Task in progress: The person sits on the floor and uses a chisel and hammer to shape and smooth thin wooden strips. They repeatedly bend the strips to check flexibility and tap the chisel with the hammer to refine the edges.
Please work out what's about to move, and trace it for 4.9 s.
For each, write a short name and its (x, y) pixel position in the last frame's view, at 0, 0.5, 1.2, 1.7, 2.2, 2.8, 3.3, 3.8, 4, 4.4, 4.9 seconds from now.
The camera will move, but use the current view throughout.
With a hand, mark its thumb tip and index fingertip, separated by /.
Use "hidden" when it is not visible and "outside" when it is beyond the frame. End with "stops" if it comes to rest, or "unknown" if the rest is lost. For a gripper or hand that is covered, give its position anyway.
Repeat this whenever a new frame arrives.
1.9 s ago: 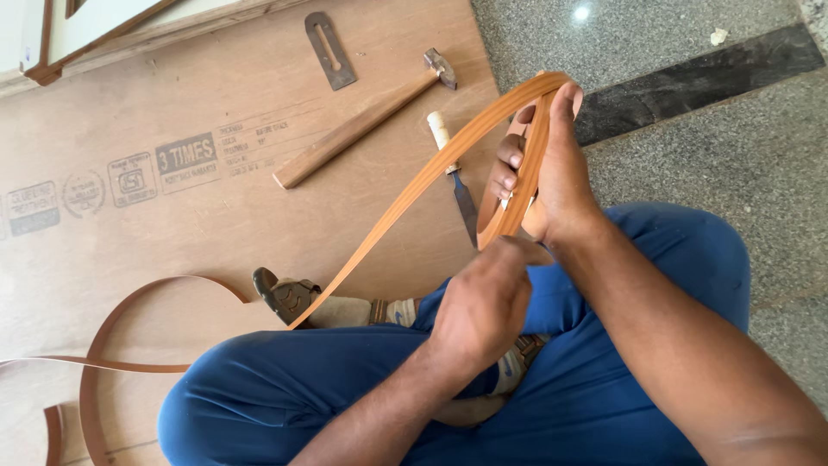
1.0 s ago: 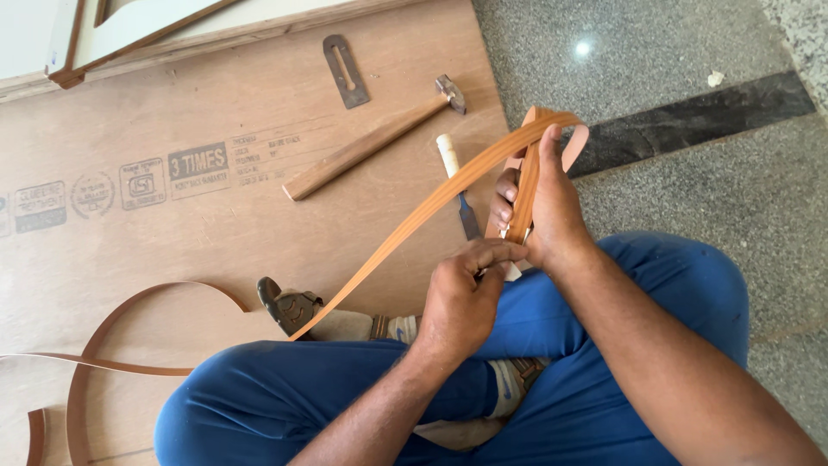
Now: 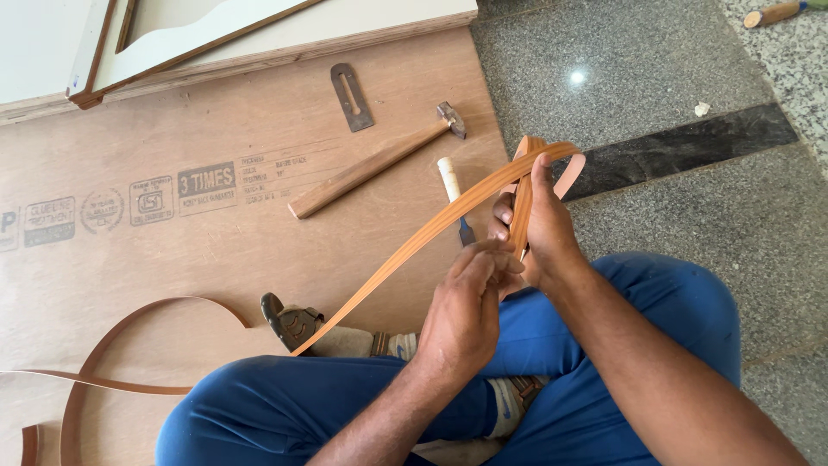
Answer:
roll of wood-grain edge banding: (521, 210) (523, 210) (518, 214) (519, 216) (531, 190) (600, 109) (739, 187) (712, 190) (707, 201) (725, 214) (696, 224)
left hand: (489, 279)/(514, 269) (513, 285)/(495, 297) (487, 262)/(472, 274) (354, 198)/(369, 187) (538, 243)/(538, 179) (394, 173)/(369, 160) (398, 204)/(382, 201) (392, 195)/(375, 199) (387, 181)/(373, 190) (381, 157)/(366, 176) (428, 215)/(419, 210)
right hand: (553, 155)/(511, 189) (553, 158)/(513, 184) (551, 160)/(507, 185) (545, 155)/(502, 183) (546, 163)/(510, 173) (589, 165)/(599, 155) (684, 256)/(695, 229) (625, 252)/(656, 219) (618, 237)/(633, 227) (736, 278)/(720, 265) (469, 216)/(438, 168)

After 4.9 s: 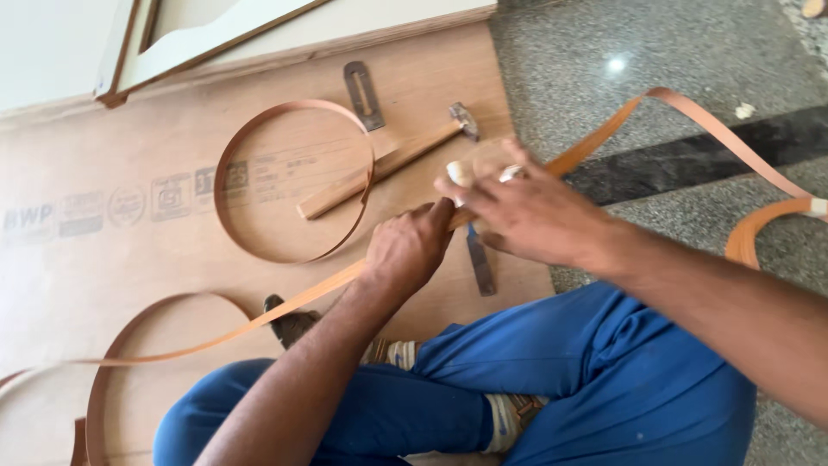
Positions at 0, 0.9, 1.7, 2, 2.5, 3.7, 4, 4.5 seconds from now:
curled cut strip of edge banding: (294, 181) (294, 181) (294, 181) (294, 181) (294, 181) (347, 182) (333, 175) (325, 172)
left hand: (447, 225)/(439, 220) (367, 212)/(364, 212) (377, 244)/(369, 240) (260, 259)/(241, 263) (232, 300)/(228, 306) (443, 147)/(446, 143) (411, 112)/(401, 98) (425, 122)/(452, 124)
right hand: (490, 229)/(459, 178) (395, 242)/(394, 204) (400, 252)/(406, 228) (469, 223)/(478, 230) (477, 218)/(475, 214) (472, 149)/(456, 144) (450, 166)/(436, 173) (460, 152)/(461, 179)

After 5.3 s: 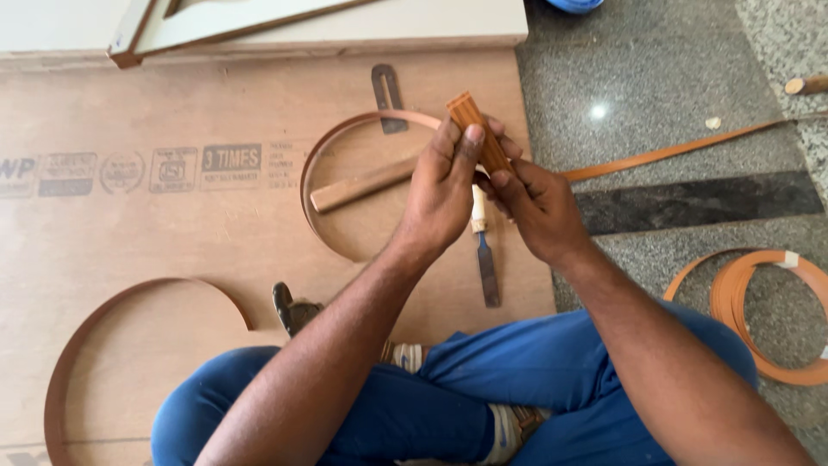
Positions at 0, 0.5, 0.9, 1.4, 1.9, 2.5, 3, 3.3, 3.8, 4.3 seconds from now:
curled cut strip of edge banding: (375, 181) (372, 183) (372, 184) (393, 167) (497, 165) (501, 199) (495, 206) (490, 207) (487, 203) (495, 211)
left hand: (474, 127)/(499, 130) (473, 124)/(501, 129) (475, 121)/(486, 102) (431, 101)/(435, 79) (273, 35)/(265, 15) (87, 133)/(73, 118) (142, 167)/(124, 157) (154, 150)/(150, 142) (150, 147)/(130, 145) (154, 163)/(132, 159)
right hand: (499, 171)/(487, 188) (501, 170)/(497, 197) (498, 172)/(485, 191) (507, 184)/(513, 208) (586, 235)/(586, 237) (633, 226)/(659, 245) (600, 211)/(606, 223) (600, 217)/(607, 229) stops

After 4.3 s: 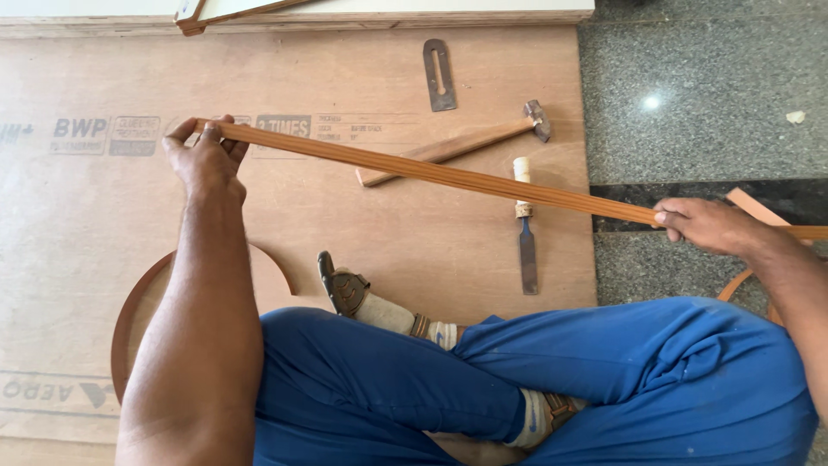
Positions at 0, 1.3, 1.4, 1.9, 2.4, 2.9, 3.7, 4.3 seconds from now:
curled cut strip of edge banding: (543, 194) (528, 198) (526, 198) (527, 201) (533, 198) (520, 248) (537, 231) (595, 211)
left hand: (212, 127)/(193, 123) (223, 167)/(218, 166) (220, 166)/(215, 164) (210, 156)/(206, 151) (218, 109)/(210, 100) (359, 62)/(352, 47) (387, 71)/(387, 50) (394, 75)/(396, 74)
right hand: (659, 215)/(660, 224) (649, 206)/(648, 213) (649, 207)/(647, 213) (645, 217)/(637, 210) (611, 237)/(606, 215) (433, 154)/(437, 104) (442, 119)/(423, 125) (452, 122)/(445, 139)

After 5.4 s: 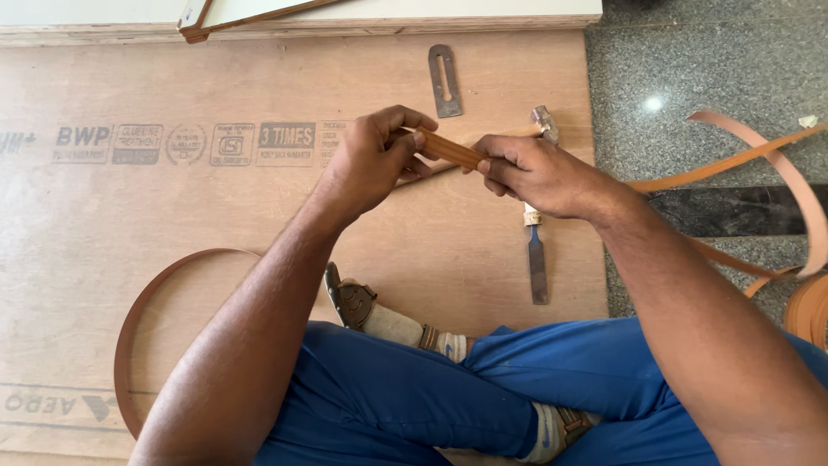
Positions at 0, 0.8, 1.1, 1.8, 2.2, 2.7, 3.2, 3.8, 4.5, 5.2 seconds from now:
curled cut strip of edge banding: (673, 239) (676, 219) (678, 218) (689, 223) (675, 207) (546, 195) (477, 219) (438, 181) (347, 173) (250, 232)
left hand: (417, 135)/(426, 127) (445, 145)/(443, 145) (452, 144)/(454, 144) (461, 162)/(460, 122) (445, 173)/(447, 170) (266, 154)/(265, 155) (447, 208)/(447, 185) (412, 179)/(410, 178) (316, 173)/(315, 178) (450, 200)/(448, 193)
right hand: (483, 161)/(475, 171) (503, 174)/(494, 184) (511, 171)/(506, 184) (507, 179)/(503, 190) (515, 193)/(519, 202) (598, 207)/(599, 220) (500, 225)/(512, 232) (534, 216)/(544, 219) (569, 213)/(578, 232) (512, 229)/(525, 241)

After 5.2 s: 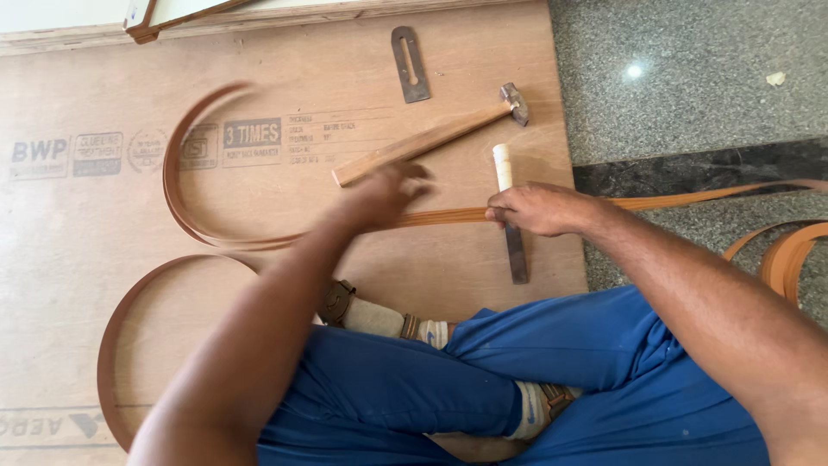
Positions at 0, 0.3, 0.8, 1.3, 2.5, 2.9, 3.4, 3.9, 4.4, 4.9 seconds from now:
white-handled chisel: (510, 215) (510, 215) (510, 215) (510, 215) (575, 136) (570, 97) (517, 194) (521, 192) (520, 193) (517, 199)
curled cut strip of edge banding: (226, 241) (223, 227) (198, 214) (183, 212) (178, 214) (180, 212) (183, 216) stops
left hand: (426, 191)/(424, 184) (454, 217)/(450, 223) (392, 208)/(377, 214) (368, 214)/(357, 215) (372, 214)/(360, 213) stops
right hand: (490, 214)/(505, 225) (487, 216)/(497, 229) (499, 209)/(510, 213) (470, 213)/(488, 217) (570, 114)/(584, 96) (552, 103)/(561, 97) (477, 213)/(477, 198) (487, 207)/(484, 198) (497, 199)/(479, 197) (491, 201)/(473, 194)

